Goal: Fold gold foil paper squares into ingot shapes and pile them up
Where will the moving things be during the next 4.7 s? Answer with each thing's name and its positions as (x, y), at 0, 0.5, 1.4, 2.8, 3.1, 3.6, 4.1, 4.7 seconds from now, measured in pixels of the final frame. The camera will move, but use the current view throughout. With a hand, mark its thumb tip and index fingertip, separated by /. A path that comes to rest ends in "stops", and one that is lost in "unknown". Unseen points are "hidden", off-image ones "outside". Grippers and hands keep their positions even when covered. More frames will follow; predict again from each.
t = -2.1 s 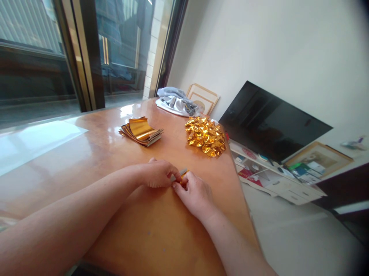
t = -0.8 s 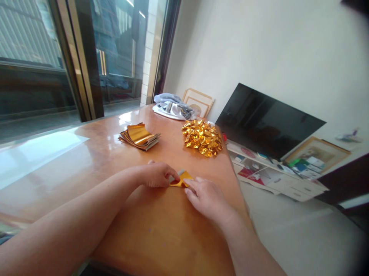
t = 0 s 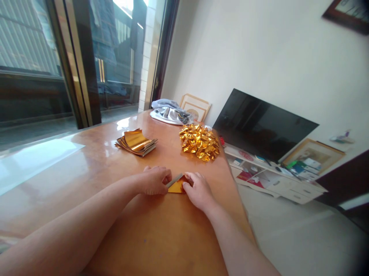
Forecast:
folded gold foil paper: (176, 185) (180, 187) (187, 179) (199, 168) (194, 167) (184, 187) (184, 191) (185, 192)
left hand: (165, 189)/(168, 185) (165, 190)/(170, 186) (174, 181)/(173, 178) (186, 159)/(188, 165) (191, 169)/(190, 172) (183, 184)/(182, 177) (177, 191)/(183, 198) (174, 194)/(182, 198)
right hand: (186, 184)/(184, 177) (189, 182)/(191, 181) (185, 190)/(185, 192) (195, 175)/(189, 176) (195, 175)/(188, 175) (189, 190)/(189, 183) (189, 193)/(190, 188) (197, 197)/(196, 198)

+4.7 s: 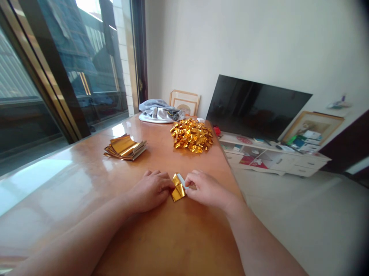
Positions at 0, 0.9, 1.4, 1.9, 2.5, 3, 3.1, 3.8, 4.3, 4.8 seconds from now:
left hand: (167, 191)/(176, 193) (166, 194)/(176, 194) (170, 199)/(176, 194) (175, 194)/(176, 193) (171, 188)/(174, 190) (170, 187)/(172, 190) (172, 187)/(172, 190) (172, 188)/(171, 190) (170, 186)/(171, 189) (170, 186)/(174, 189)
right hand: (189, 190)/(189, 191) (190, 192)/(186, 195) (188, 188)/(186, 189) (186, 197)/(183, 189) (184, 191)/(186, 197) (186, 187)/(190, 193) (185, 187)/(190, 193) (186, 184)/(184, 186) (181, 190)/(183, 194) (184, 192)/(182, 194)

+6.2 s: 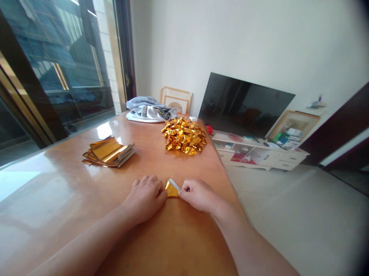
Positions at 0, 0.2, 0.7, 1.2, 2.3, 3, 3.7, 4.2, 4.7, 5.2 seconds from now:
left hand: (166, 191)/(160, 197) (165, 191)/(160, 196) (164, 192)/(160, 196) (167, 191)/(174, 192) (163, 191)/(172, 190) (155, 192)/(157, 196) (156, 192)/(158, 196) (158, 191)/(160, 193) (163, 196)/(162, 195) (163, 192)/(163, 190)
right hand: (183, 194)/(186, 198) (183, 195)/(187, 200) (181, 194)/(185, 199) (181, 195)/(186, 196) (179, 196)/(181, 200) (168, 194)/(179, 198) (168, 195)/(174, 190) (173, 186)/(179, 194) (176, 185)/(181, 190) (177, 190)/(178, 192)

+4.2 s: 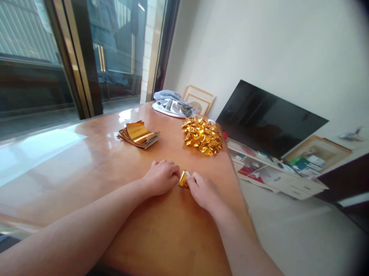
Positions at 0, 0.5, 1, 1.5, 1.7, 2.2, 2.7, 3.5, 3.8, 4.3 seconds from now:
folded gold foil paper: (184, 179) (188, 180) (185, 175) (193, 159) (194, 161) (159, 210) hidden hidden hidden hidden
left hand: (176, 177)/(177, 180) (179, 183)/(177, 182) (180, 180)/(179, 178) (187, 174)/(183, 174) (188, 178)/(180, 179) (142, 242)/(151, 231) unknown
right hand: (189, 177)/(192, 186) (193, 177)/(195, 182) (192, 181)/(193, 184) (199, 172)/(198, 172) (200, 176)/(199, 177) (199, 247)/(195, 233) unknown

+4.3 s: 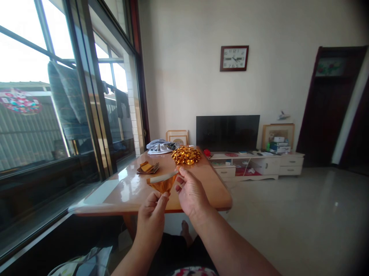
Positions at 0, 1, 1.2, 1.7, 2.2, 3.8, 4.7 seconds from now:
folded gold foil paper: (163, 182) (168, 184) (168, 183) (166, 185) (170, 190) (171, 194) (173, 196)
left hand: (168, 195)/(166, 203) (171, 195)/(172, 201) (170, 194)/(170, 202) (166, 194)/(163, 202) (171, 199)/(170, 203) (167, 195)/(171, 196) (166, 195)/(167, 194)
right hand: (183, 170)/(180, 168) (172, 186)/(171, 188) (171, 187)/(169, 188) (177, 186)/(179, 173) (176, 192)/(172, 191) (177, 192)/(177, 195) (180, 192)/(181, 195)

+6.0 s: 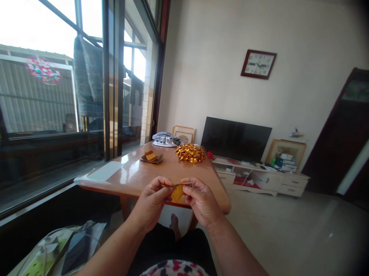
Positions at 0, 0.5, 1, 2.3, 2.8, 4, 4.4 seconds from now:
left hand: (174, 187)/(170, 186) (174, 191)/(173, 192) (172, 192)/(173, 195) (173, 190)/(171, 179) (173, 187)/(174, 189) (174, 188)/(175, 184) (177, 188)/(177, 193)
right hand: (185, 190)/(184, 182) (197, 177)/(185, 181) (186, 184)/(183, 191) (187, 185)/(183, 188) (188, 188)/(183, 187) stops

